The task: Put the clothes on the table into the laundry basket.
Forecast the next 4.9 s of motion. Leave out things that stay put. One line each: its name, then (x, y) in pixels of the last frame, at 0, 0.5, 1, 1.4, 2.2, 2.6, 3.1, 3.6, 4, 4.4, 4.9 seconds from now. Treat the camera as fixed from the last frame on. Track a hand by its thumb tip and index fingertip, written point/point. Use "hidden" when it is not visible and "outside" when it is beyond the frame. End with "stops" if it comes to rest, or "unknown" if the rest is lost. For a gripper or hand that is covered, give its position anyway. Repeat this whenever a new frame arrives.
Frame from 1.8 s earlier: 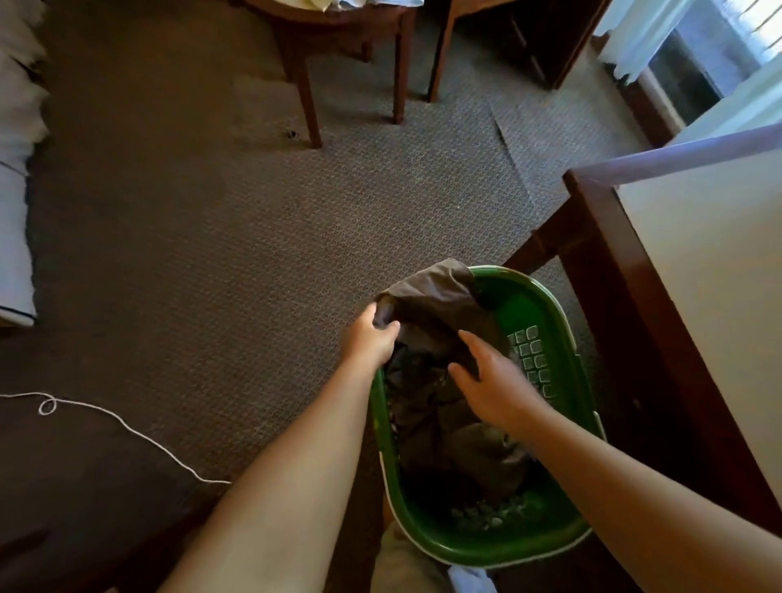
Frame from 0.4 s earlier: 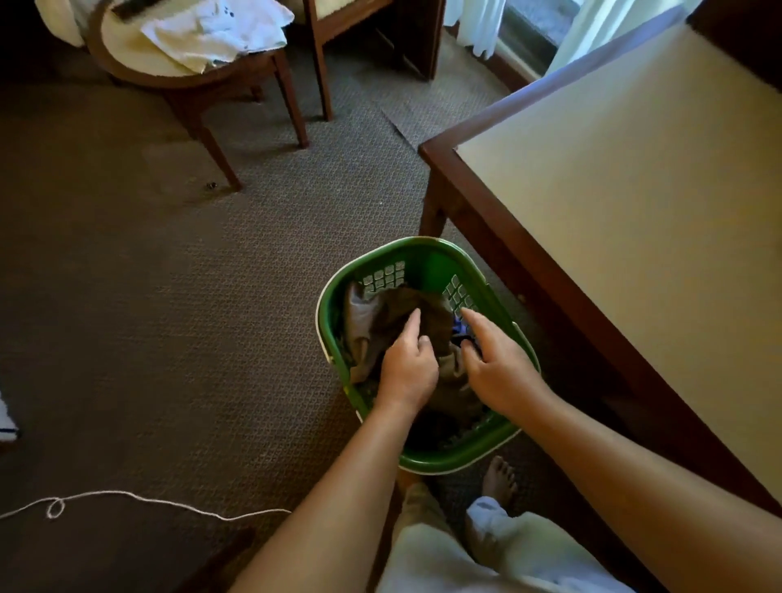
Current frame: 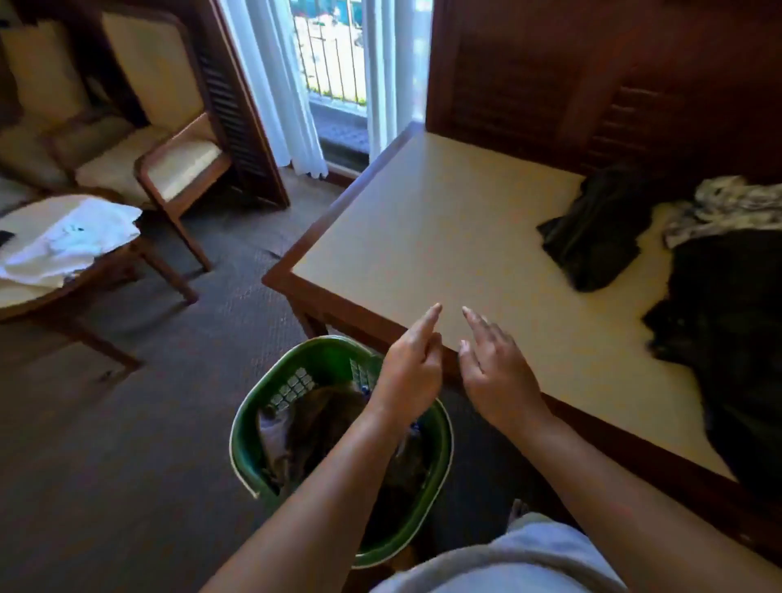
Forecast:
plaid shorts: (729, 210) (729, 210) (729, 210) (724, 232) (607, 250) (597, 302) (592, 308) (472, 345) (370, 413) (375, 439) (346, 456)
dark brown trousers: (601, 226) (601, 226) (601, 226) (601, 226) (601, 226) (630, 195) (579, 212) (479, 263) (342, 356) (332, 363) (391, 342)
left hand: (438, 338)/(439, 303) (692, 273)/(695, 242) outside (757, 203)/(740, 186) (650, 178)/(650, 171) (649, 186)/(613, 166) (581, 205)/(581, 190) (474, 290)/(469, 271) (314, 389)/(296, 379) (286, 395)/(269, 384) (276, 423)/(273, 415)
right hand: (463, 344)/(465, 305) (743, 301)/(757, 272) outside outside (741, 192)/(749, 198) (646, 258)/(671, 208) (653, 260)/(652, 225) (561, 318)/(548, 267) (440, 403)/(425, 345) (384, 445)/(386, 390) (323, 452)/(341, 400)

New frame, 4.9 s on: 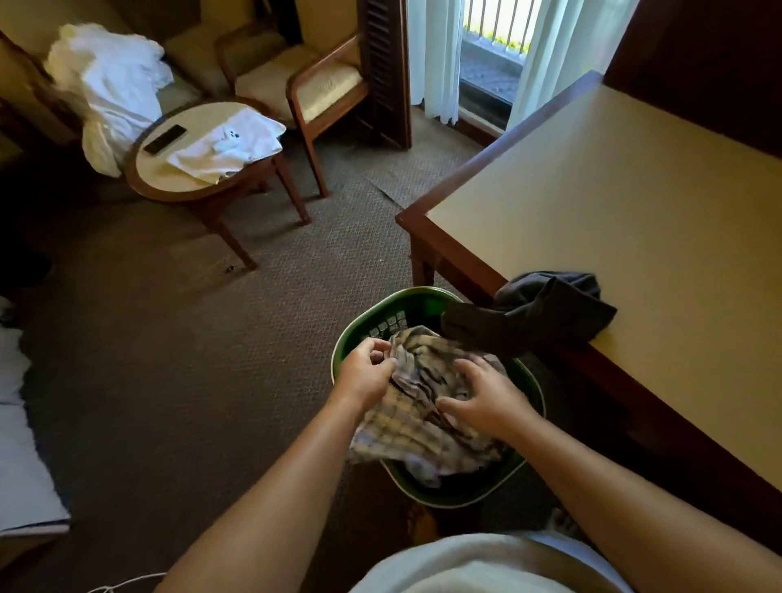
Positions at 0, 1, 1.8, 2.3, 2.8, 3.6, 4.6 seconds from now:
plaid shorts: (422, 403) (435, 422) (435, 422) (435, 422) (435, 422) (435, 422) hidden
dark brown trousers: (528, 314) (417, 338) (414, 374) (414, 374) (414, 374) (414, 374) hidden
left hand: (394, 357)/(391, 349) (397, 379)/(390, 375) (446, 416)/(412, 381) (443, 421)/(408, 384) (454, 436)/(409, 407) (473, 368)/(460, 324) outside
right hand: (435, 398)/(456, 355) (436, 346)/(429, 326) (455, 410)/(428, 382) (449, 427)/(425, 384) (458, 423)/(429, 393) (496, 376)/(488, 330) outside

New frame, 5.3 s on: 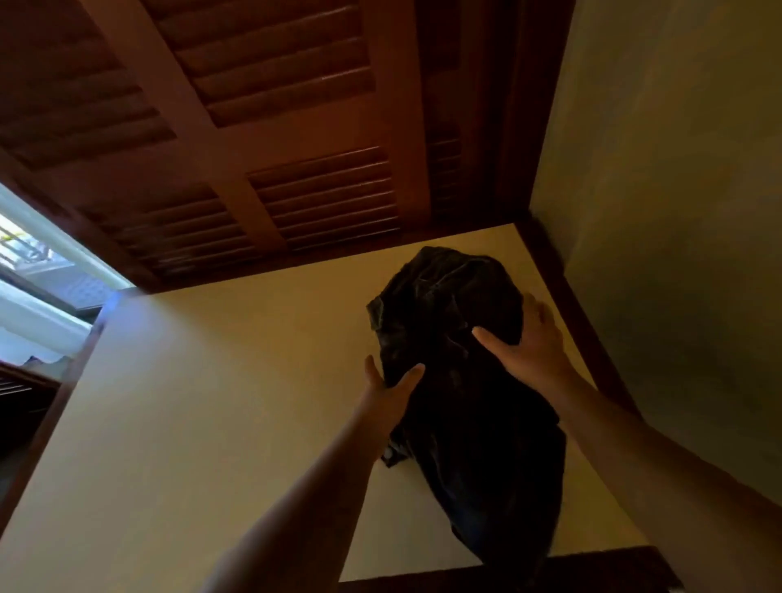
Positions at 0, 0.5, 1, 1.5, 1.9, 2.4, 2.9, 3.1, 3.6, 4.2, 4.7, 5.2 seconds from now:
black jeans: (470, 397) (468, 391) (439, 410) (321, 481) outside outside outside stops
left hand: (429, 360)/(371, 352) (444, 356)/(384, 338) (378, 379)/(375, 360) (196, 520)/(193, 483) outside outside outside outside outside outside outside outside
right hand: (473, 326)/(525, 294) (466, 336)/(519, 309) (451, 347)/(457, 331) (283, 440)/(285, 417) outside outside outside outside outside outside outside outside

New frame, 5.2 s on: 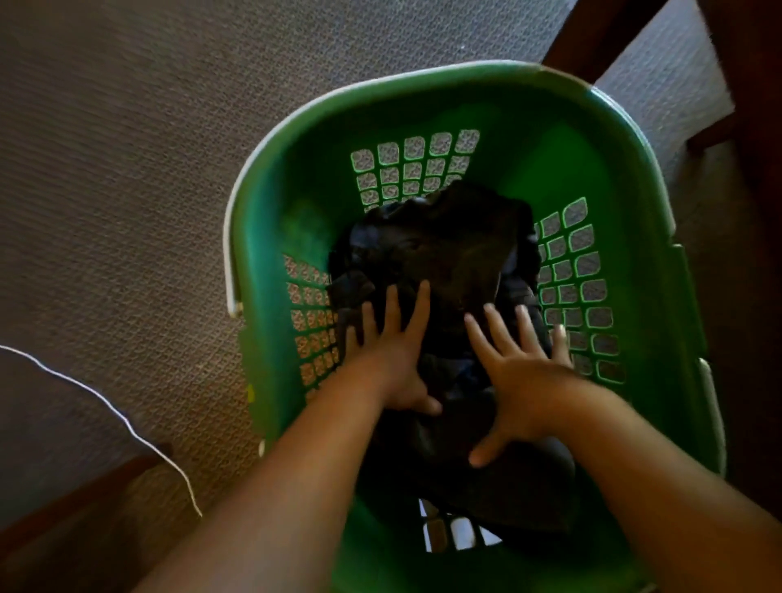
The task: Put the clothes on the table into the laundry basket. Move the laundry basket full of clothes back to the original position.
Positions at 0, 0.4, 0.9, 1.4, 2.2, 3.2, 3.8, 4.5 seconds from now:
green laundry basket: (467, 336) (467, 336) (467, 336) (467, 336) (467, 336) (467, 336) (408, 364) (155, 35)
black jeans: (446, 342) (446, 342) (446, 342) (446, 342) (446, 342) (446, 342) (421, 349) (207, 87)
left hand: (438, 405)/(424, 282) (441, 404)/(419, 311) (427, 403)/(427, 298) (479, 490)/(524, 298) unknown
right hand: (468, 462)/(472, 309) (473, 398)/(472, 318) (475, 410)/(505, 315) outside unknown

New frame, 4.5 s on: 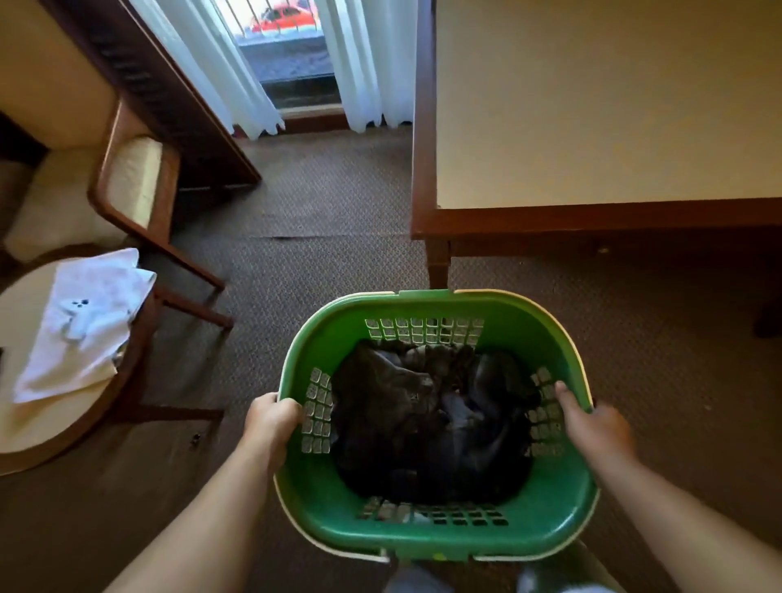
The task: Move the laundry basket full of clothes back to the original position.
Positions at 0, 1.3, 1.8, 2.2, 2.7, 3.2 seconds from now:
green laundry basket: (435, 425) (278, 274) (296, 244) (304, 214) (346, 204) (355, 210)
black jeans: (434, 423) (293, 285) (305, 254) (311, 219) (350, 207) (353, 202)
left hand: (297, 421)/(299, 415) (212, 192)/(215, 191) (264, 156)/(265, 155) (300, 131)/(302, 134) (346, 133)/(351, 135) (331, 174)/(365, 158)
right hand: (556, 381)/(571, 420) (360, 319)/(364, 361) (351, 310)/(351, 351) (331, 277)/(314, 313) (353, 274)/(339, 285) (326, 232)/(353, 260)

